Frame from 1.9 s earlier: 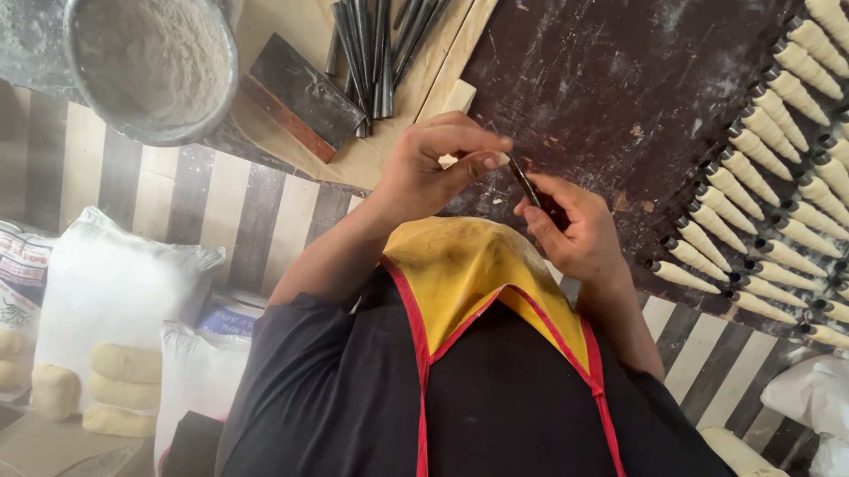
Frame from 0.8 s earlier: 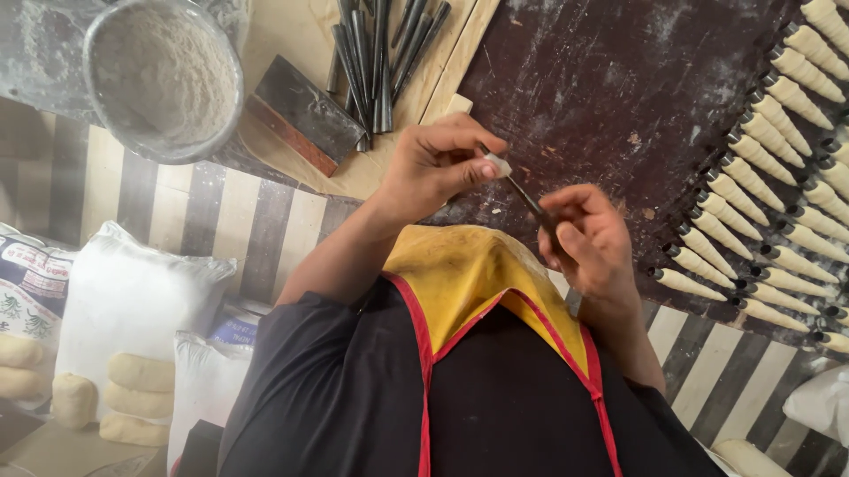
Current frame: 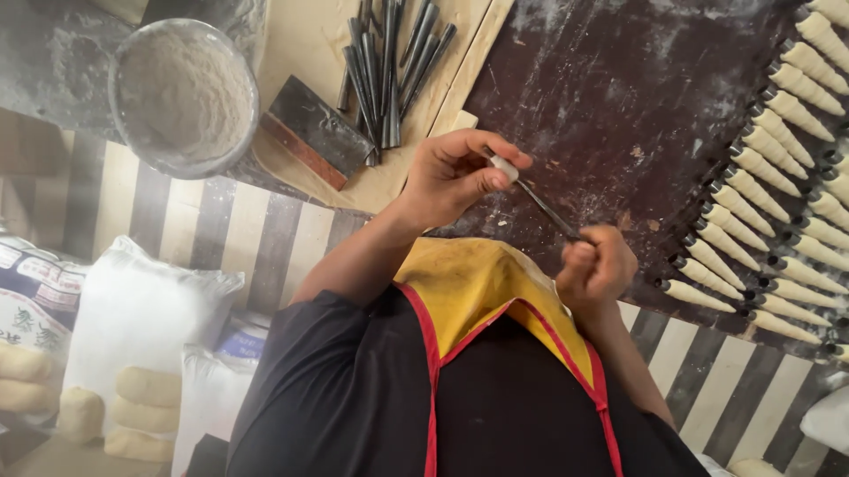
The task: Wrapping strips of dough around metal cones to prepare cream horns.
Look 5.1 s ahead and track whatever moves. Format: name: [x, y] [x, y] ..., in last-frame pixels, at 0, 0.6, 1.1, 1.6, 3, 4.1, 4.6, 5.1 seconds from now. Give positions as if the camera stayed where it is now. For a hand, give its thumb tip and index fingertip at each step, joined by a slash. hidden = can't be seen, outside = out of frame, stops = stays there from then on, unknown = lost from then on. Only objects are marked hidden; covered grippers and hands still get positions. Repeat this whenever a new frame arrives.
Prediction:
long dough strip: [463, 121] [467, 127] [476, 131] [482, 132] [469, 135] [472, 136] [478, 134] [482, 136]
left hand: [502, 182]/[514, 158] [511, 186]/[519, 162] [516, 197]/[524, 165] [519, 206]/[525, 170] [529, 211]/[540, 167] [530, 216]/[530, 169] [529, 221]/[534, 170] [532, 225]/[538, 172]
right hand: [612, 226]/[570, 250] [611, 234]/[579, 259] [606, 243]/[565, 268] [606, 248]/[567, 265] [588, 234]/[555, 255] [586, 239]/[554, 249] [602, 236]/[560, 262] [604, 233]/[561, 263]

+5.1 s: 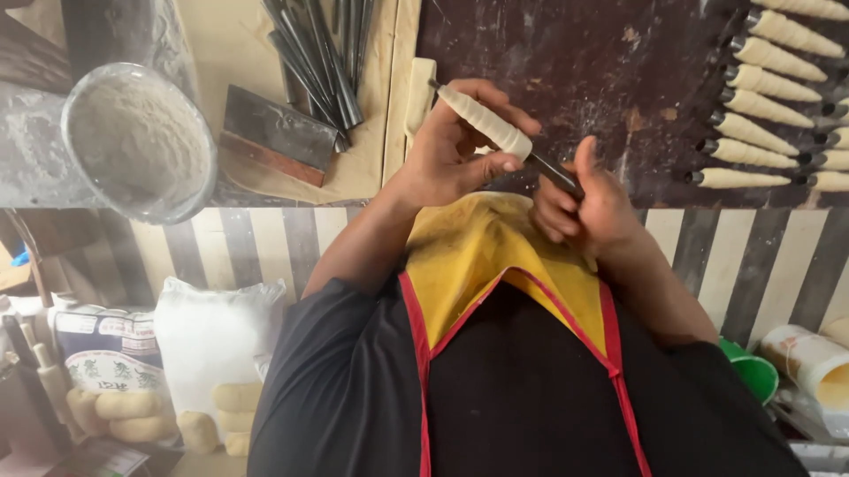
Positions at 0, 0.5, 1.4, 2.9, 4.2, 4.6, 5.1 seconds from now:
metal cone wrapped in dough: [507, 138] [497, 135] [479, 138] [471, 128] [528, 126] [551, 130] [626, 120]
long dough strip: [421, 87] [411, 93] [428, 89] [428, 84] [420, 108] [422, 104] [422, 122]
left hand: [509, 167]/[496, 106] [507, 168]/[495, 108] [506, 173]/[494, 114] [513, 181]/[507, 112] [516, 163]/[519, 103] [516, 190]/[522, 172] [564, 199]/[563, 141]
right hand: [590, 152]/[558, 198] [581, 146]/[550, 200] [541, 172]/[538, 173] [564, 159]/[520, 171] [516, 185]/[531, 97] [522, 183]/[528, 121] [579, 170]/[608, 124]

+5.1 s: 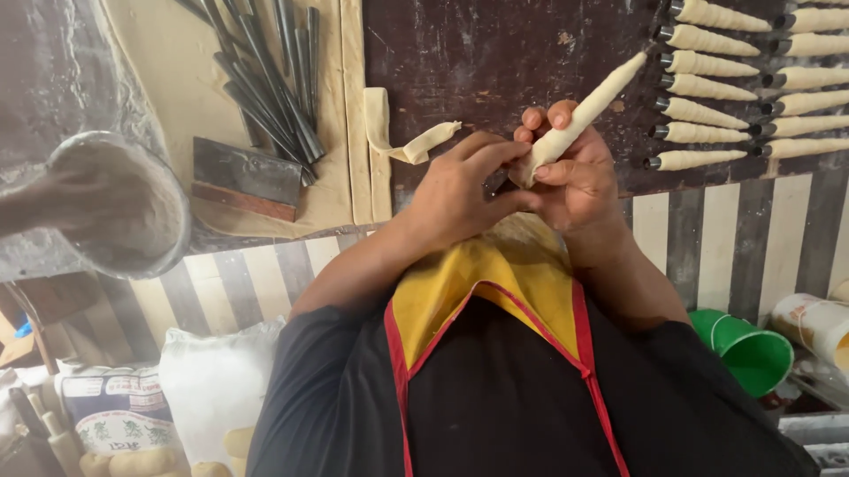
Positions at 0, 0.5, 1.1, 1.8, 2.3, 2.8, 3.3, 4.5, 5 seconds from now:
metal cone wrapped in dough: [578, 119] [576, 111] [589, 34] outside hidden hidden hidden hidden hidden
metal cone wrapped in dough: hidden hidden hidden hidden hidden hidden hidden [351, 34] [498, 92]
left hand: [532, 202]/[523, 147] [526, 160]/[529, 155] [536, 78]/[544, 73] outside outside [410, 170]/[411, 165] [326, 113]/[321, 110] [341, 66]/[338, 63] [433, 80]/[437, 49]
right hand: [541, 173]/[561, 126] [565, 155]/[558, 115] [574, 90]/[572, 45] outside outside [510, 45]/outside [491, 109]/[512, 57] [512, 120]/[521, 83] [497, 104]/[502, 94]

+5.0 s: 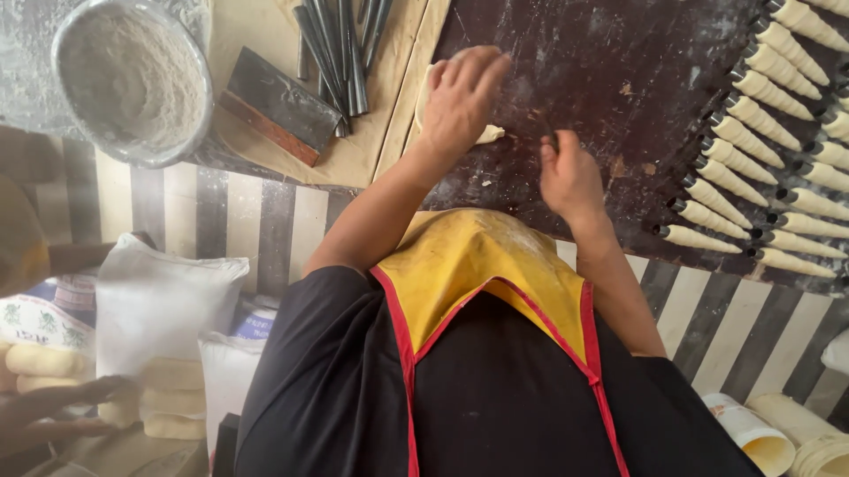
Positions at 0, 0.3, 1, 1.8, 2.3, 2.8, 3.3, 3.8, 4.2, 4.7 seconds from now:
metal cone wrapped in dough: [549, 135] [581, 125] [467, 43] [521, 101] [558, 143] [535, 204] [537, 200] [532, 181] [532, 167] [554, 184]
long dough strip: [424, 109] [430, 96] [342, 89] [405, 55] [533, 93] [560, 84] [559, 80] [569, 81] [593, 80] [612, 74]
left hand: [493, 99]/[512, 71] [484, 135]/[488, 125] [289, 28]/[292, 26] [205, 198]/[226, 177] [444, 183]/[446, 170] [501, 176]/[498, 111] [498, 180]/[507, 153] [506, 161]/[518, 136] [501, 153]/[512, 129] [513, 162]/[523, 134]
right hand: [545, 146]/[551, 138] [567, 160]/[571, 161] [441, 98]/[470, 46] [600, 13]/[616, 5] [571, 167]/[555, 182] [527, 224]/[527, 191] [534, 219]/[546, 194] [566, 212]/[550, 204] [606, 182]/[566, 198] [589, 216]/[572, 220]

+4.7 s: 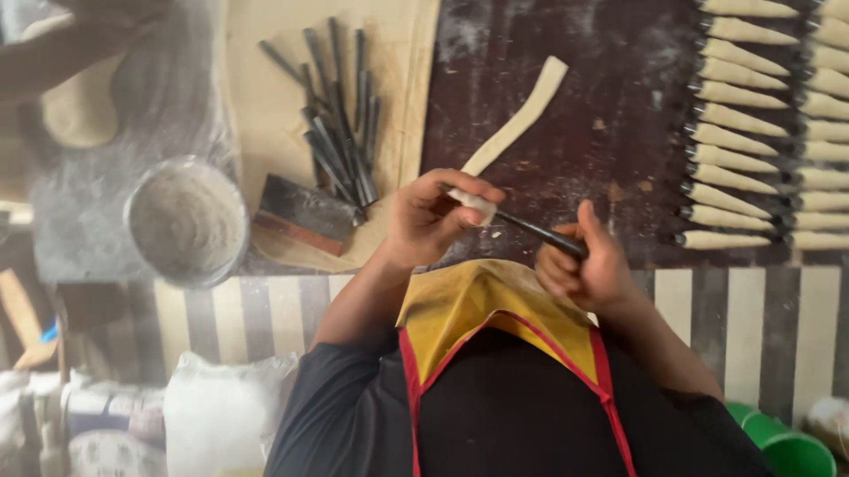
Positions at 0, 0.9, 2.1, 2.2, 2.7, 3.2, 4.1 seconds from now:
metal cone wrapped in dough: [517, 223] [503, 224] [505, 223] [507, 218] [487, 207] [480, 202] [476, 189]
left hand: [473, 215]/[475, 189] [489, 223]/[485, 191] [502, 239]/[503, 198] [500, 238]/[503, 196] [499, 242]/[501, 198] [501, 235]/[495, 183] [505, 233]/[489, 158]
right hand: [555, 243]/[553, 248] [552, 243]/[557, 244] [568, 238]/[566, 262] [584, 214]/[568, 284] [584, 212]/[552, 269] [563, 220]/[536, 264] [548, 223]/[539, 252]

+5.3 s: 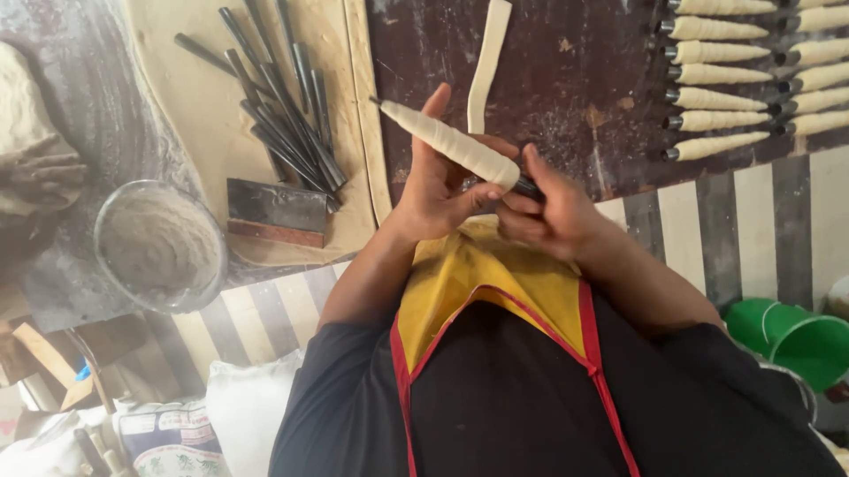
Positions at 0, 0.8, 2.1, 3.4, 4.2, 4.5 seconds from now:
metal cone wrapped in dough: [456, 147] [464, 149] [615, 142] [600, 152] stops
long dough strip: [486, 69] [487, 87] [474, 94] stops
left hand: [495, 192]/[439, 92] [496, 202]/[452, 101] [557, 213]/[545, 182] [543, 176]/[536, 158] [341, 108]/[336, 108] [342, 107]/[332, 96]
right hand: [534, 153]/[508, 207] [542, 157]/[485, 179] [560, 193]/[584, 157] [575, 172]/[575, 194] [520, 164]/[525, 169] [503, 161]/[512, 158]

